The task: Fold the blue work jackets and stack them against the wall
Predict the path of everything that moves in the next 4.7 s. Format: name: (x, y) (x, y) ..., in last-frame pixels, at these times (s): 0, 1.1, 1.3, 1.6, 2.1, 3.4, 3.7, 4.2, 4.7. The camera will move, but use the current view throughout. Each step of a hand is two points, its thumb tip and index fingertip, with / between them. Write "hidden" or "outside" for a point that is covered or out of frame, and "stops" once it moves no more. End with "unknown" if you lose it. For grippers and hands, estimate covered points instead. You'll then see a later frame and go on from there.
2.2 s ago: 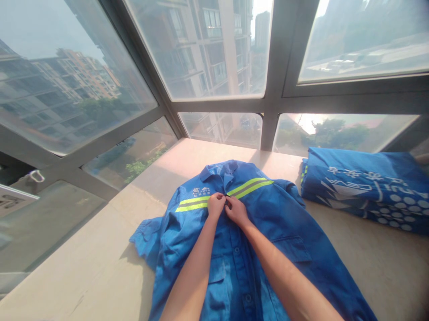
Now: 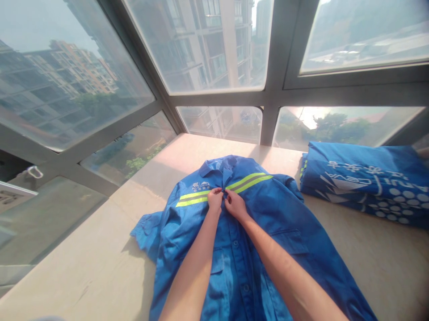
right hand: (227, 200)/(224, 191) (226, 200)/(223, 191) (225, 200)/(224, 190) (225, 201)/(222, 192) (226, 201)/(222, 192) (226, 200)/(223, 192) (226, 200)/(224, 190) (230, 192)/(225, 190) (226, 188)/(227, 190)

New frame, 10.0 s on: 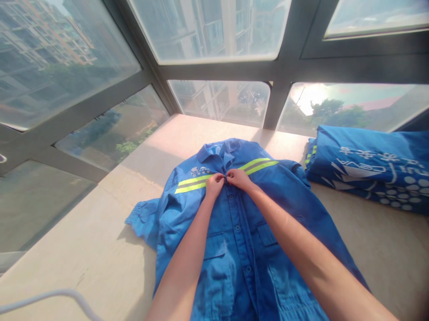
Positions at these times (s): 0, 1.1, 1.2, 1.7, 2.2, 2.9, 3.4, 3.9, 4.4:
blue work jacket with yellow chest stripes: (238, 223) (238, 223) (238, 224) (238, 223) (238, 224) (236, 222) (231, 220) (231, 214) (228, 208)
left hand: (224, 179)/(225, 177) (226, 174)/(223, 177) (226, 174)/(223, 177) (225, 176)/(223, 177) (226, 178)/(223, 178) (221, 176)/(221, 178) (218, 174)/(218, 172) (221, 171)/(219, 166) (223, 159)/(220, 154)
right hand: (228, 179)/(225, 179) (228, 179)/(226, 179) (228, 179)/(226, 179) (226, 176)/(224, 175) (226, 174)/(227, 179) (237, 178)/(231, 176) (222, 193)/(216, 185) (241, 268)/(234, 246) (235, 265)/(233, 248)

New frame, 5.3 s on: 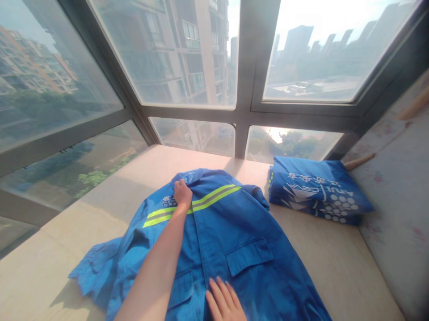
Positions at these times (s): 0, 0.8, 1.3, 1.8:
left hand: (187, 188)/(188, 183) (198, 194)/(198, 187) outside/(124, 298) unknown
right hand: (204, 320)/(206, 295) (202, 313)/(200, 283) (215, 275)/(211, 261) (291, 291)/(292, 282)

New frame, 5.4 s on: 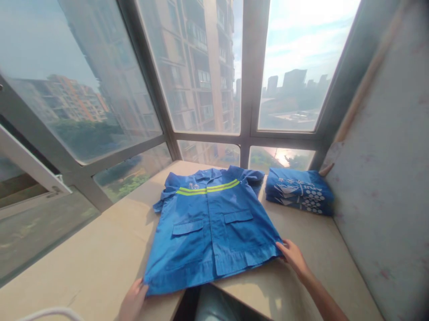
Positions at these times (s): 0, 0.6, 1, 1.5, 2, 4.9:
blue work jacket with yellow chest stripes: (210, 218) (208, 216) (208, 216) (208, 216) hidden (202, 226)
right hand: (275, 242)/(275, 243) (254, 250)/(249, 237) (250, 255)/(248, 242) (257, 194)/(256, 195) unknown

